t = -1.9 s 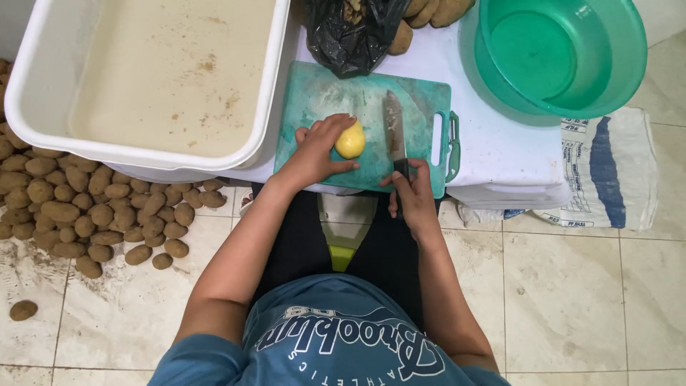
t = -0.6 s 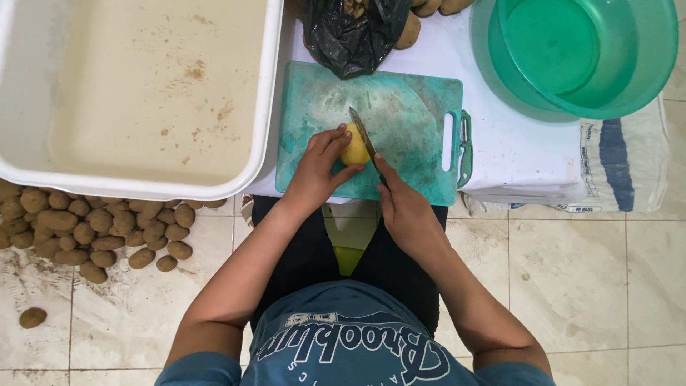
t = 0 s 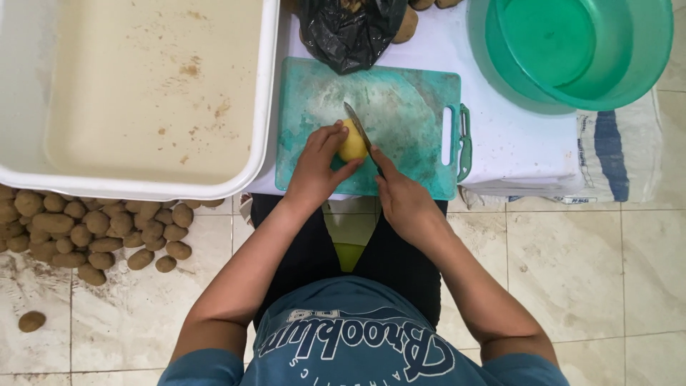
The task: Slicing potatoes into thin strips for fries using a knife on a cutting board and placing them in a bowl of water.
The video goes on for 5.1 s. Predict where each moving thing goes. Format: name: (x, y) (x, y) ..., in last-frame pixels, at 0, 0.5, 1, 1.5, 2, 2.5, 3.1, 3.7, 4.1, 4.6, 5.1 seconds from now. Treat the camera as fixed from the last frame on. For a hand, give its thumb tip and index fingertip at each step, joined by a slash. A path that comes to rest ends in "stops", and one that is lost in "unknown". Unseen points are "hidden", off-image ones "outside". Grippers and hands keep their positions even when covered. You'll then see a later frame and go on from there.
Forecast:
black-handled kitchen knife: (368, 147) (366, 145) (369, 164) (396, 174) (364, 153) (365, 152) (364, 153) (371, 175) (377, 188) (381, 178) (365, 165)
right hand: (381, 179)/(377, 148) (375, 176)/(373, 147) (373, 194)/(378, 177) (409, 204)/(412, 185) (383, 188)/(375, 155) (380, 187)/(372, 153) (375, 189)/(366, 154) (375, 200)/(384, 188) (384, 217)/(391, 201) (391, 204)/(394, 179) (378, 202)/(373, 169)

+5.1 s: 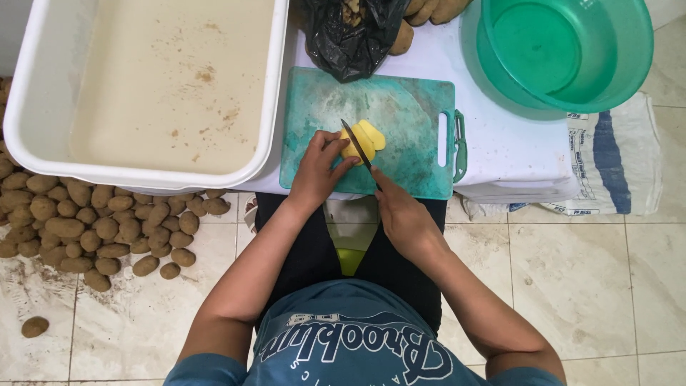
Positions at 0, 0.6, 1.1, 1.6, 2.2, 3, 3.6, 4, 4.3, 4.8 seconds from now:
black-handled kitchen knife: (367, 162) (366, 161) (366, 165) (396, 212) (369, 170) (366, 169) stops
left hand: (358, 161)/(348, 144) (361, 164)/(353, 146) (363, 163)/(356, 145) (358, 160)/(354, 144) (352, 154)/(347, 151) (349, 152)/(339, 148) stops
right hand: (380, 196)/(374, 166) (375, 203)/(375, 168) (374, 200)/(365, 176) (412, 235)/(403, 214) (381, 197)/(378, 172) (379, 199)/(376, 174) (379, 199)/(375, 174) (376, 201)/(374, 175) (375, 207)/(368, 176) (372, 203)/(366, 174)

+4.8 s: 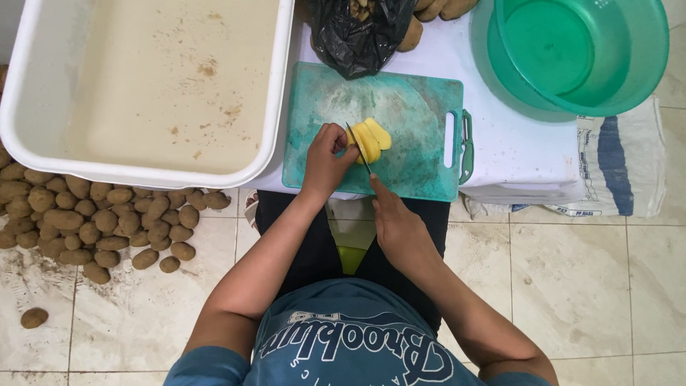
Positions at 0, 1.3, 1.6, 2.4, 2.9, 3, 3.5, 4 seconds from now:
black-handled kitchen knife: (368, 167) (361, 160) (363, 167) (378, 191) (389, 181) (394, 179) (387, 182) (373, 170)
stack of potato slices: hidden hidden hidden (370, 139) (384, 133) (392, 130) stops
left hand: (354, 148)/(345, 148) (353, 149)/(343, 149) (353, 146)/(343, 147) (348, 148)/(342, 145) (366, 155)/(354, 135) (371, 156)/(359, 137) (358, 176)/(359, 152) (351, 160)/(344, 144)
right hand: (376, 206)/(370, 175) (368, 196)/(366, 165) (368, 200)/(364, 172) (395, 227)/(390, 202) (401, 206)/(398, 184) (404, 204)/(402, 183) (393, 210)/(392, 185) (382, 201)/(381, 173)

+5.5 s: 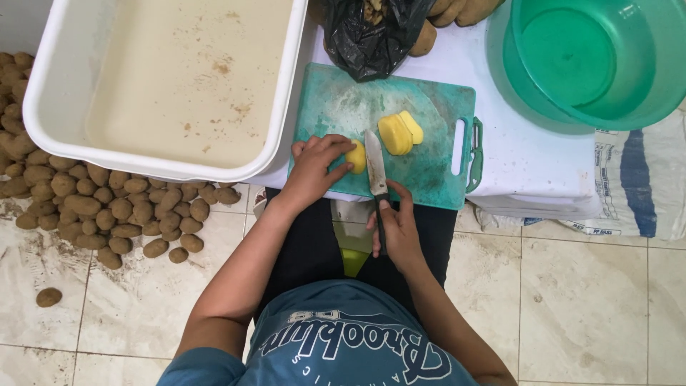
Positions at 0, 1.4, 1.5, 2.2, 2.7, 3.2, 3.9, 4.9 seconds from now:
black-handled kitchen knife: (378, 186) (386, 190) (386, 191) (373, 182) (374, 184) (372, 177) (368, 176) (365, 174)
left hand: (354, 165)/(356, 148) (352, 154)/(357, 141) (350, 156)/(358, 149) (358, 164)/(356, 151) (351, 154)/(349, 159) stops
right hand: (387, 202)/(388, 181) (395, 210)/(396, 187) (396, 210)/(397, 186) (382, 207)/(383, 184) (381, 208)/(380, 184) (381, 208)/(377, 179) (376, 209)/(374, 184) (375, 209)/(370, 181)

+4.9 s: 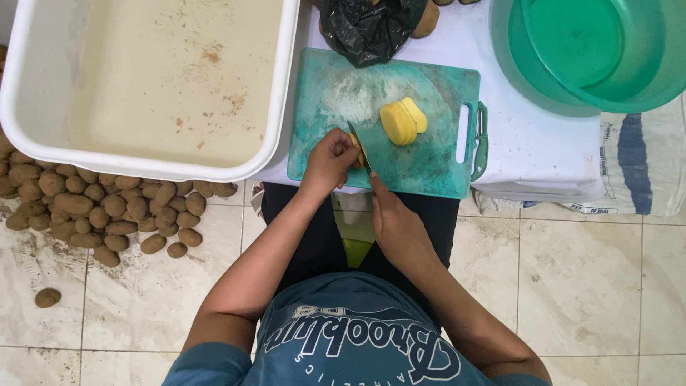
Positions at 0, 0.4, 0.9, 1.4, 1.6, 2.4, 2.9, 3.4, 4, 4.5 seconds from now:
black-handled kitchen knife: (368, 166) (367, 173) (392, 172) (374, 171) (369, 165) (363, 161) (363, 162) (376, 175) (361, 162) (360, 162)
peeled yellow potato: (356, 152) (353, 153) (345, 153) (350, 143) stops
small oval potato slice: hidden (366, 150) (379, 145) (382, 139) stops
left hand: (355, 150)/(353, 151) (350, 151)/(351, 151) (344, 153)/(336, 152) (350, 165)/(344, 140) (350, 161)/(344, 142) (355, 156)/(352, 145) (355, 155)/(351, 144) (353, 158)/(347, 144) stops
right hand: (378, 203)/(373, 174) (378, 206)/(374, 176) (400, 201)/(398, 174) (378, 202)/(378, 173) (374, 195)/(374, 168) (370, 198)/(368, 169) (372, 202)/(368, 172) (386, 212)/(383, 179) (370, 200)/(368, 171) (371, 201)/(367, 171)

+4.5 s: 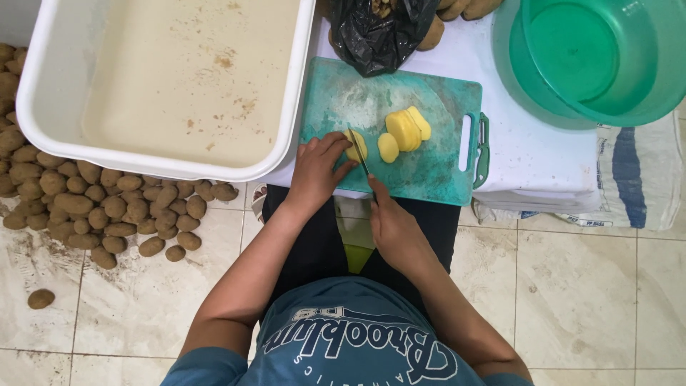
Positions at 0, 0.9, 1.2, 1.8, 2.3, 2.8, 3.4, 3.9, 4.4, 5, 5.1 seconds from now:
black-handled kitchen knife: (366, 169) (387, 200) (365, 176) (361, 174) (368, 189) (410, 202) (415, 192) (395, 191) (576, 167) (602, 167) (547, 171)
peeled yellow potato: (355, 146) (353, 149) (353, 145) (352, 146) (351, 145) (352, 147) (350, 151) (356, 155) (566, 84) (588, 71) (588, 71)
left hand: (357, 164)/(351, 148) (352, 160)/(348, 149) (352, 158)/(346, 148) (349, 155)/(346, 149) (349, 156)/(345, 147) (367, 161)/(339, 134) (359, 163)/(348, 133) (353, 169)/(364, 144) (536, 98)/(570, 69) (495, 76)/(508, 50) (443, 102)/(452, 82)
right hand: (376, 208)/(372, 179) (402, 234)/(396, 203) (376, 205)/(370, 176) (372, 207)/(368, 178) (381, 225)/(373, 197) (426, 227)/(419, 200) (432, 200)/(419, 182) (409, 196)/(396, 177) (596, 184)/(587, 151) (597, 193)/(622, 161) (542, 196)/(565, 164)

